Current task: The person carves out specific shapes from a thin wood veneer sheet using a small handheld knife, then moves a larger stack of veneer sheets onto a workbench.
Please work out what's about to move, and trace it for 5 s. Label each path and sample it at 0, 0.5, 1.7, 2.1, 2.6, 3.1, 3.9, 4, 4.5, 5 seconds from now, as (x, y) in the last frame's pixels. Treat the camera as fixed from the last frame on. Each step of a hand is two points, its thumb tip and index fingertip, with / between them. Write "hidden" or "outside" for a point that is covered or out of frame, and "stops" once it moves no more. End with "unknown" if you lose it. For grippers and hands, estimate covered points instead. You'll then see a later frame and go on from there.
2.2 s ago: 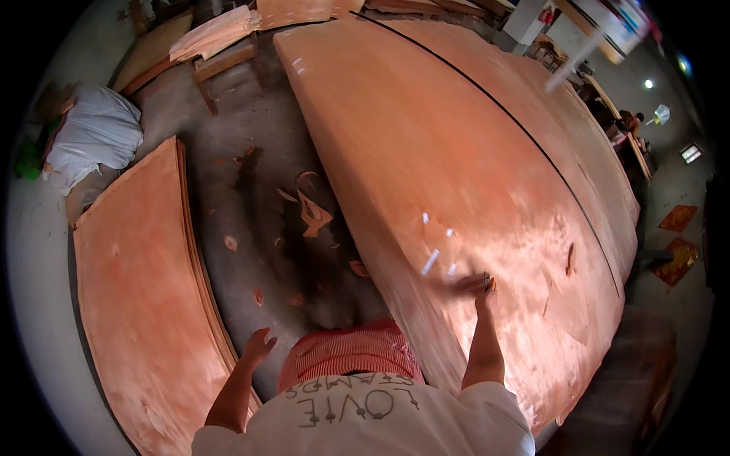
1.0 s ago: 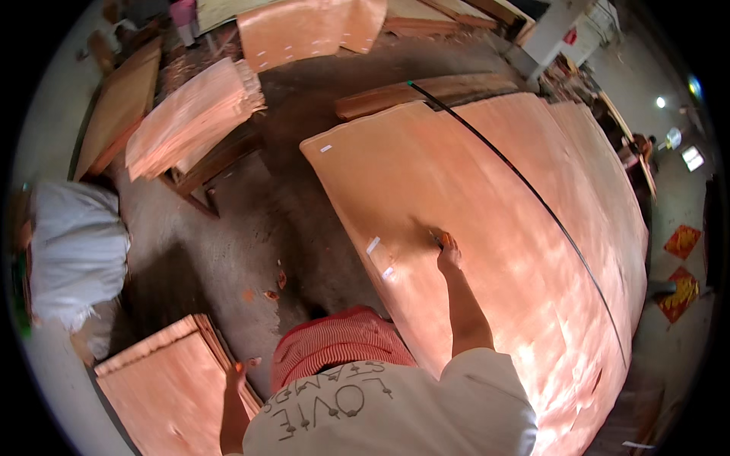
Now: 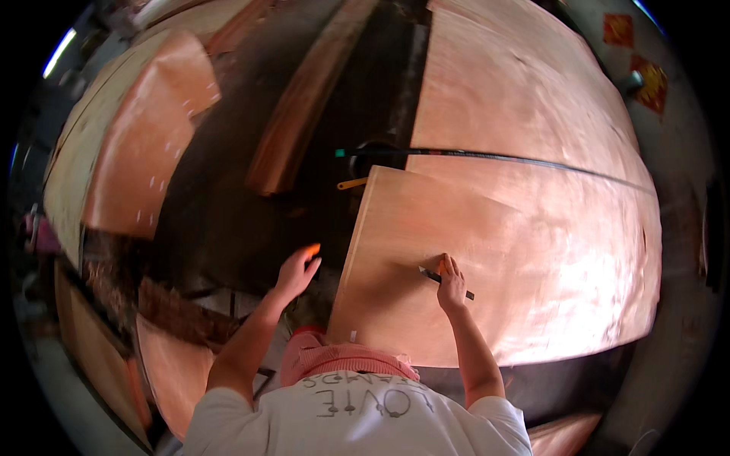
small utility knife: (445, 283) (430, 287) (404, 243) (385, 174) (372, 378) (353, 341) (341, 414) (335, 445) hidden hidden
long black rod: (536, 162) (514, 170) (511, 295) (487, 299) hidden hidden (298, 374) (297, 394) outside outside
large veneer sheet with tape patches: (513, 274) (513, 274) (513, 274) (482, 288) (491, 328) (494, 328) (477, 388) (465, 405) outside outside
left hand: (320, 263)/(316, 250) (371, 162)/(368, 155) (322, 269)/(326, 262) (315, 267)/(313, 266) (323, 281)/(325, 275) (338, 274)/(335, 273) (312, 323)/(319, 319) (323, 325)/(327, 321) (364, 401)/(369, 390) (385, 421)/(370, 412)
right hand: (445, 278)/(443, 262) (431, 285)/(444, 273) (407, 253)/(417, 234) (383, 181)/(390, 188) (361, 370)/(365, 366) (344, 339)/(346, 340) (335, 398)/(335, 398) (331, 429)/(329, 429) outside outside

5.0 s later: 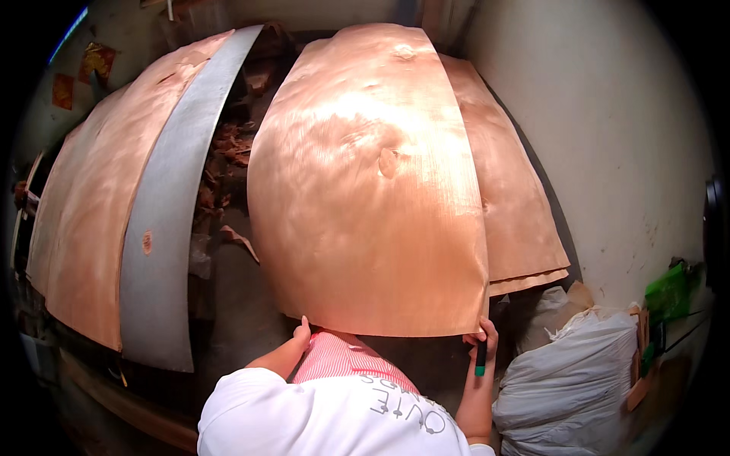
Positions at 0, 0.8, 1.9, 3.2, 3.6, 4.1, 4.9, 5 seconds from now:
small utility knife: hidden hidden (574, 243) (553, 259) (549, 267) (545, 267) stops
long black rod: (481, 358) (578, 313) (577, 268) (557, 279) (553, 285) hidden hidden hidden
large veneer sheet with tape patches: (371, 188) (514, 198) (489, 197) (483, 229) (497, 230) (497, 224) (494, 213) (491, 207)
left hand: (305, 315)/(308, 330) (408, 309)/(411, 307) (463, 273)/(464, 276) (454, 292)/(457, 296) (453, 287)/(453, 295) (453, 284)/(452, 291) (458, 277)/(454, 282) (457, 282)/(455, 281)
right hand: (486, 316)/(479, 324) (573, 292)/(573, 297) (568, 247)/(568, 244) (550, 265)/(554, 262) (547, 269)/(551, 268) (543, 269)/(546, 269) stops

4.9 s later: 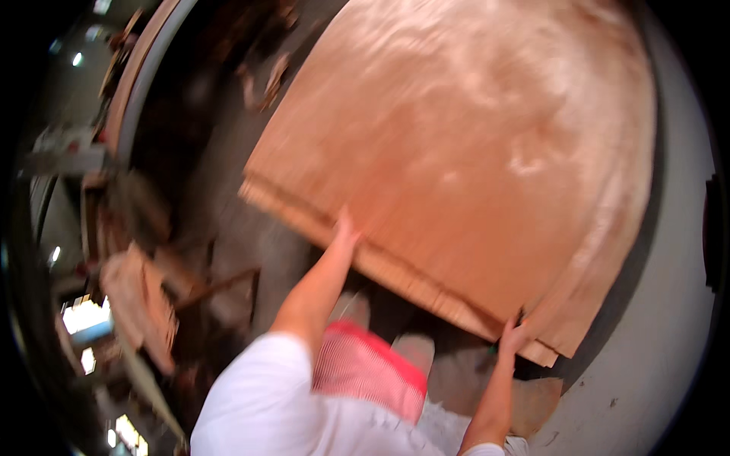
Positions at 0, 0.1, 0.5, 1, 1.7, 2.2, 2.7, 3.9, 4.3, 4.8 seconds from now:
small utility knife: (519, 317) (513, 316) (510, 318) (505, 339) hidden hidden hidden (184, 140) (168, 98) (156, 80)
long black rod: hidden hidden hidden hidden (623, 256) (588, 171) (484, 153) (159, 54) (149, 38) (141, 36)
large veneer sheet with tape patches: (462, 142) (451, 129) (468, 113) (479, 125) (509, 118) outside stops
left hand: (351, 205)/(356, 209) (343, 210)/(354, 208) (342, 207)/(348, 212) (340, 205)/(349, 213) (374, 245)/(365, 239) (310, 232)/(306, 223) (253, 277)/(250, 265) (171, 226)/(174, 229) (148, 187)/(152, 191) (124, 154)/(123, 157)
right hand: (511, 319)/(523, 322) (508, 318)/(519, 320) (506, 317)/(510, 320) (499, 331)/(505, 338) (495, 414)/(496, 421) (422, 374)/(419, 381) (384, 372)/(377, 378) (181, 146)/(184, 154) (166, 107)/(168, 110) (155, 87)/(157, 89)

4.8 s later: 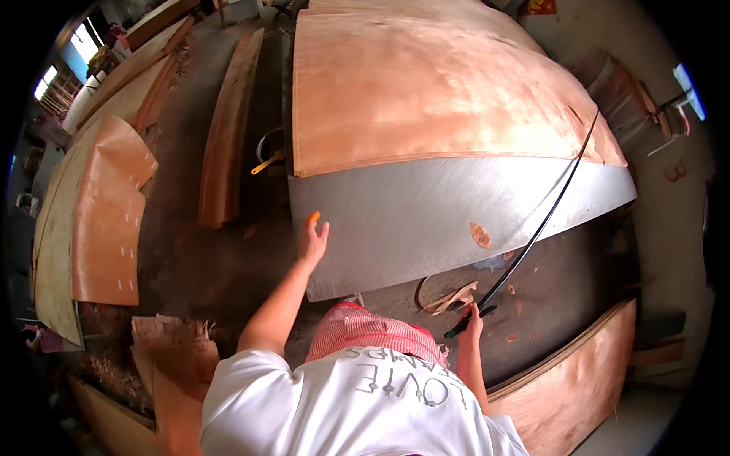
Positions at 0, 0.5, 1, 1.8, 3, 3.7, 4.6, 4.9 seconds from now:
small utility knife: (486, 311) (486, 302) (479, 287) hidden (513, 363) (562, 327) (601, 241) (603, 228)
long black rod: (553, 211) (546, 183) (540, 174) (545, 199) (412, 129) stops
large plain veneer sheet: (445, 97) (445, 97) (423, 100) (438, 148) (392, 112) (392, 112) (392, 112) (587, 140)
small leaf-shaped veneer scrap: (480, 235) (480, 235) (480, 235) hidden (543, 238) hidden hidden hidden
left hand: (325, 227)/(314, 217) (320, 166)/(304, 151) (306, 136)/(309, 140) (361, 277)/(344, 282) (515, 255)/(515, 236) (581, 248)/(578, 236) (589, 199)/(588, 184) (587, 207)/(585, 190)
right hand: (473, 303)/(469, 304) (473, 297)/(468, 297) (465, 282)/(462, 282) (462, 284)/(457, 282) (509, 362)/(506, 359) (559, 326)/(556, 326) (601, 243)/(597, 241) (604, 229)/(600, 229)

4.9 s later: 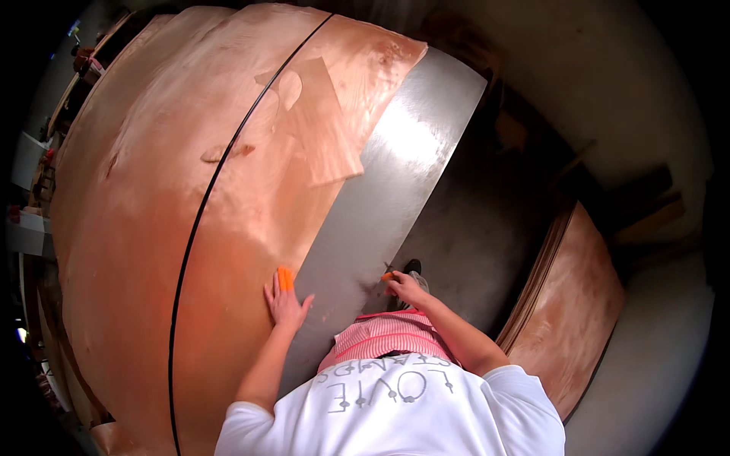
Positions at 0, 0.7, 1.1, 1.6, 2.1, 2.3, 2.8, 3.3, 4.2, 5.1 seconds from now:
small utility knife: (391, 272) (467, 173) (473, 136) (462, 97) (442, 58) (440, 54) (436, 56) (429, 54) (428, 67) (411, 90)
large plain veneer sheet: (200, 205) (344, 30) stops
veneer offcut with leaf-shaped cutouts: (319, 123) (324, 109) (307, 109) (327, 106) (386, 63) (393, 67) (398, 75) (419, 95) (403, 94) (404, 88)
left hand: (311, 296)/(286, 272) (324, 199)/(310, 194) (340, 118)/(323, 99) (335, 127)/(328, 118) (394, 86)/(392, 75) (406, 87)/(403, 77) (414, 89)/(411, 83) (401, 86)/(397, 90) (402, 88)/(388, 80) (398, 89)/(384, 83)
right hand: (389, 280)/(385, 278) (466, 179)/(460, 180) (472, 142)/(468, 143) (462, 100)/(457, 102) (442, 61)/(438, 65) (441, 57)/(436, 59) (444, 59)/(437, 53) (433, 61)/(436, 63) (434, 69)/(429, 70) (428, 87)/(418, 90)

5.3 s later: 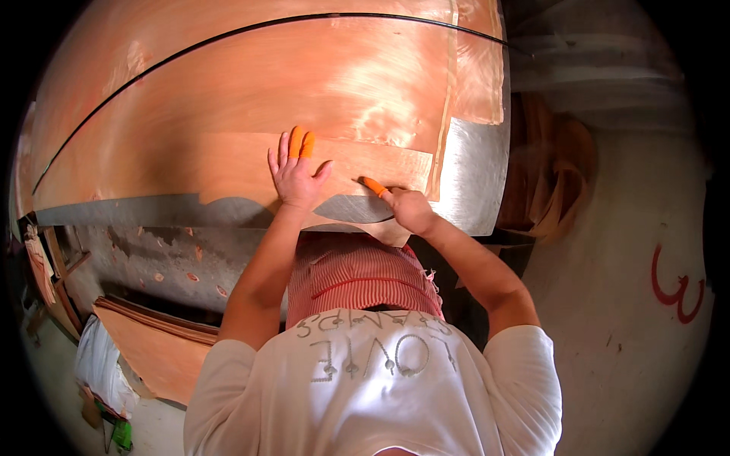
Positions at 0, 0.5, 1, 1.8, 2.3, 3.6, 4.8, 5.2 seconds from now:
small utility knife: (371, 186) (430, 175) (354, 151) (385, 151) (414, 203) (395, 247) (222, 316) (124, 258)
veneer offcut with leaf-shaped cutouts: (317, 171) (317, 176) (302, 175) (310, 176) (319, 177) (277, 190) (167, 328) (111, 292)
left hand: (327, 163)/(311, 138) (327, 164)/(311, 138) (328, 163)/(311, 137) (343, 170)/(347, 148) (342, 169)/(346, 147) (310, 168)/(296, 128) (145, 321)/(144, 316) (103, 297)/(104, 294)
right hand: (392, 201)/(384, 194) (454, 178)/(452, 177) (384, 151)/(379, 150) (407, 165)/(399, 149) (420, 229)/(419, 204) (395, 252)/(398, 233) (219, 312)/(213, 313) (128, 263)/(125, 259)

